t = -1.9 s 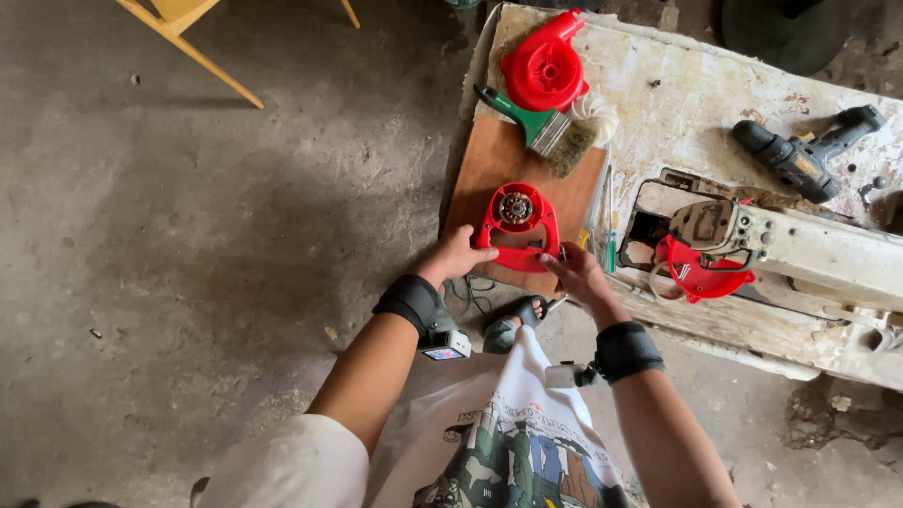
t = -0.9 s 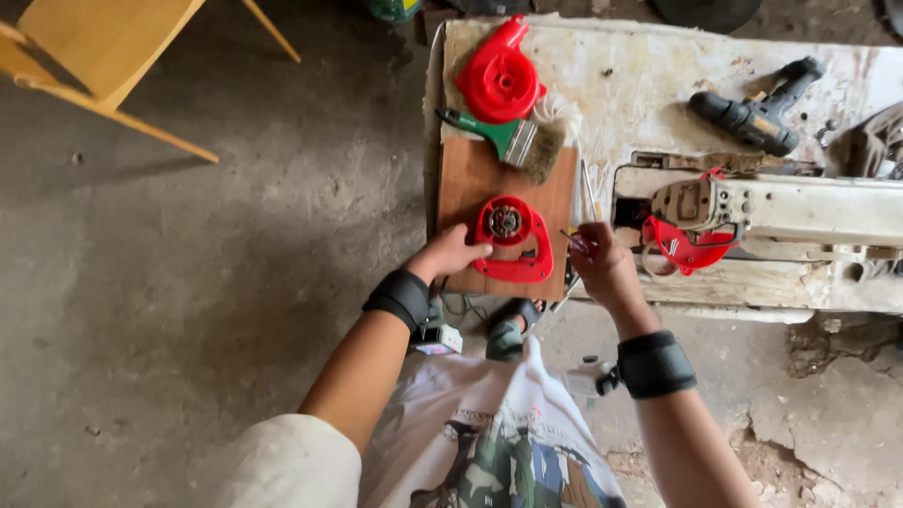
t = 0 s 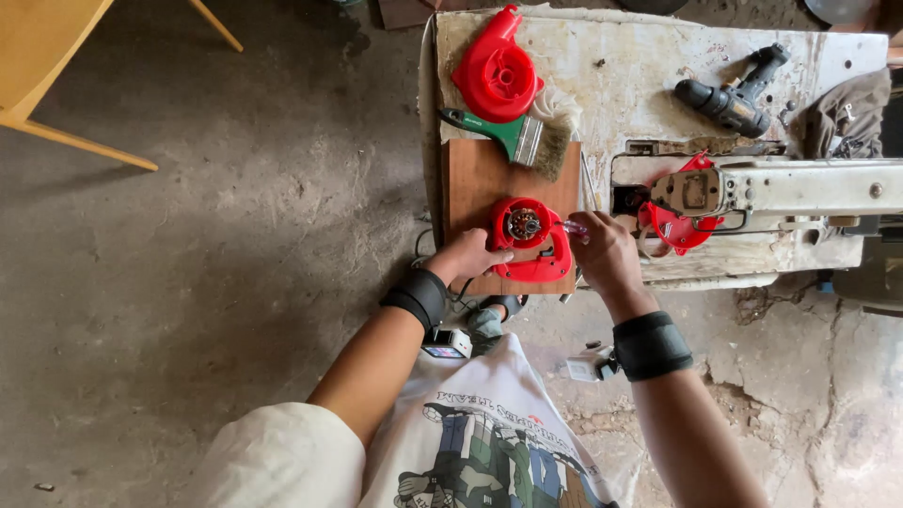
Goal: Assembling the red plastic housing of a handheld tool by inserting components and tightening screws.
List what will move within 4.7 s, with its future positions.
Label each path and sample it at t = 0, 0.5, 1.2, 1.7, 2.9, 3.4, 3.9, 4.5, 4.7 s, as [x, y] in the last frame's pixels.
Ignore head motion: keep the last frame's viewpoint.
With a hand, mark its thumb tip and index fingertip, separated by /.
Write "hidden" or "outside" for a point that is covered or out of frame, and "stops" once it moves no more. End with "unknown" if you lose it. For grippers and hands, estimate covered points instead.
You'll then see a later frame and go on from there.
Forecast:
left hand: [512, 258]/[499, 261] [515, 258]/[495, 264] [527, 259]/[539, 194] [536, 254]/[541, 196] [517, 247]/[541, 197] stops

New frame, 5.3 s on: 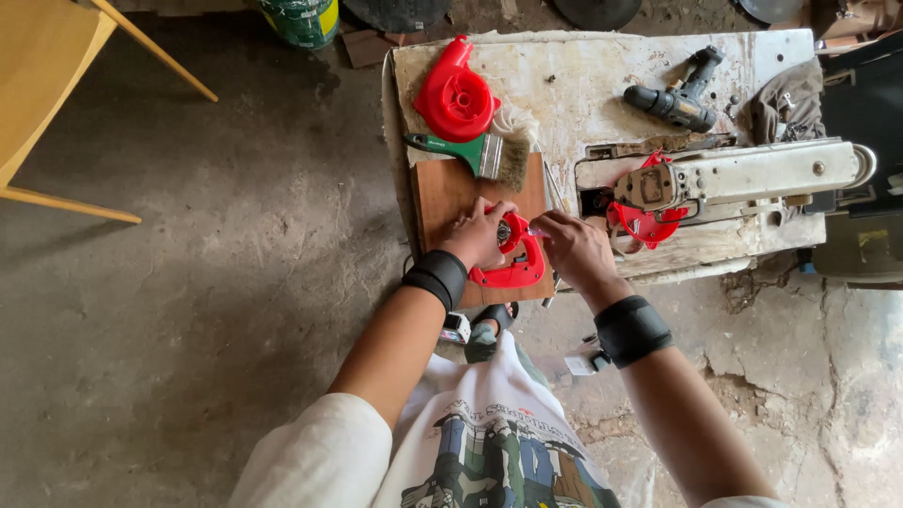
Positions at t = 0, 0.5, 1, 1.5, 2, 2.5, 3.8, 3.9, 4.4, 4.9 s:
small screwdriver with clear pink handle: [538, 231] [557, 227] [541, 229] [560, 223] [548, 227] [551, 226] [554, 222] [552, 222] [544, 223] [553, 221]
right hand: [542, 236]/[533, 231] [549, 232]/[557, 221] [538, 232]/[537, 225] [551, 228]/[563, 217] [541, 232]/[544, 221] [543, 224]/[564, 228] [548, 227]/[553, 213] stops

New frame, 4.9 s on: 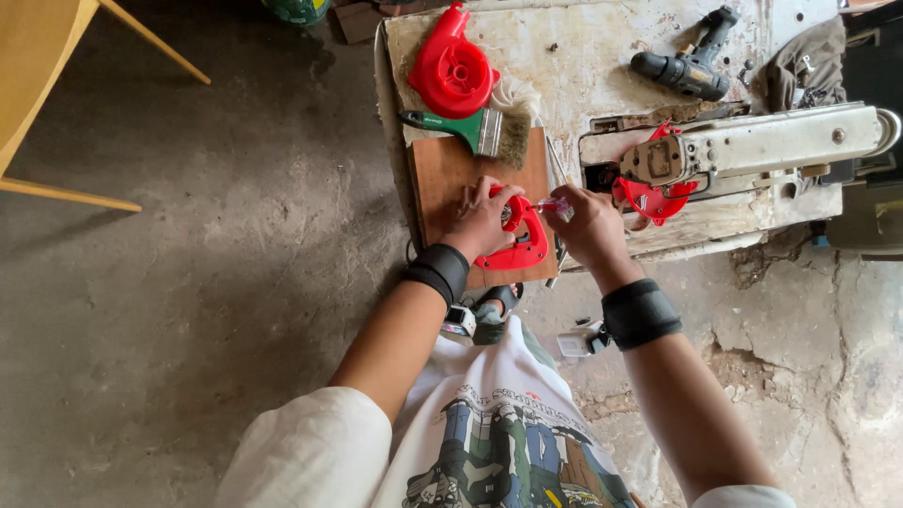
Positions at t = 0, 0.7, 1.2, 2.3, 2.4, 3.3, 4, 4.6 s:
small screwdriver with clear pink handle: [553, 205] [545, 205] [547, 208] [535, 209] [533, 209] [533, 213] [547, 215] [532, 213]
right hand: [545, 211]/[553, 200] [526, 207]/[551, 204] [543, 214]/[548, 201] [532, 218]/[535, 200] [530, 218]/[533, 200] [528, 217]/[534, 204] [545, 224]/[543, 207] [549, 224]/[527, 206]

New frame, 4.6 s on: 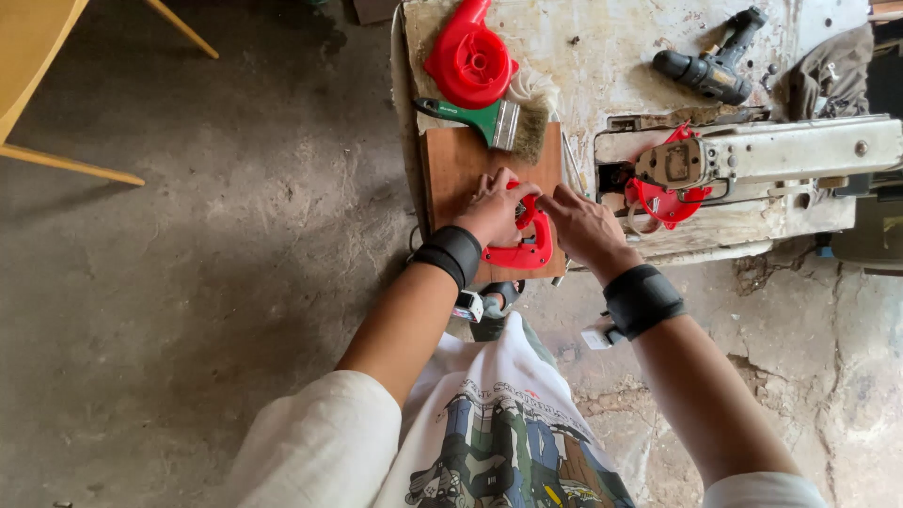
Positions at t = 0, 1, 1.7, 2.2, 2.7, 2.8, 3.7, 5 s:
red motor housing with handle: [521, 229] [523, 231] [524, 229] [524, 231] [524, 231] [524, 231] [530, 224] [533, 212]
small screwdriver with clear pink handle: [545, 209] [556, 215] [548, 213] [549, 213] [551, 219] [550, 220] [587, 239] [528, 247]
left hand: [514, 237]/[537, 194] [518, 238]/[540, 196] [517, 238]/[540, 197] [517, 239]/[541, 195] [520, 240]/[541, 196] [518, 241]/[542, 196] [524, 232]/[533, 183] [536, 222]/[497, 161]
right hand: [560, 220]/[540, 201] [548, 223]/[554, 212] [552, 221]/[547, 206] [564, 228]/[545, 203] [544, 224]/[549, 201] [543, 224]/[551, 205] [579, 239]/[584, 225] [524, 256]/[528, 237]

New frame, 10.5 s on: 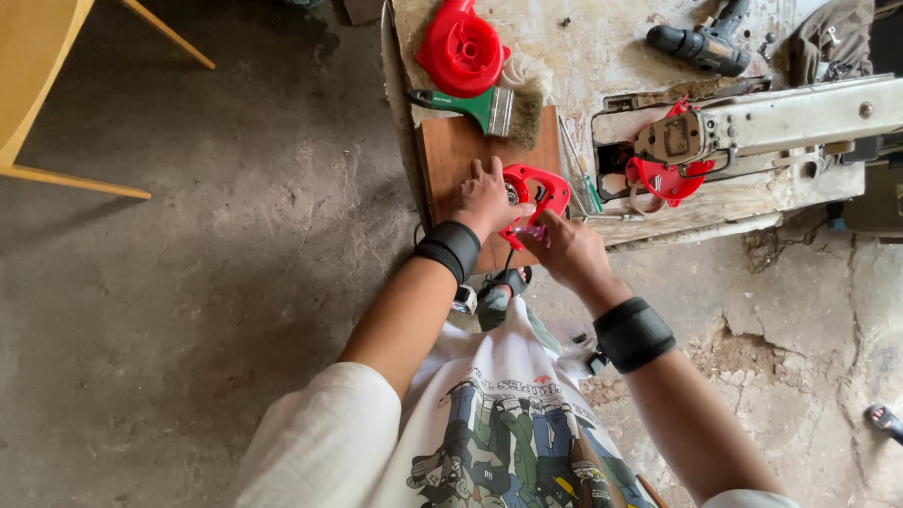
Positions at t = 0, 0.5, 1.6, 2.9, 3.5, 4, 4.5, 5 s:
right hand: [520, 237]/[539, 229] [529, 241]/[528, 224] [520, 249]/[514, 227] [527, 236]/[536, 225] [526, 250]/[512, 235] [525, 233]/[530, 218] [531, 244]/[526, 225] [531, 244]/[516, 230]

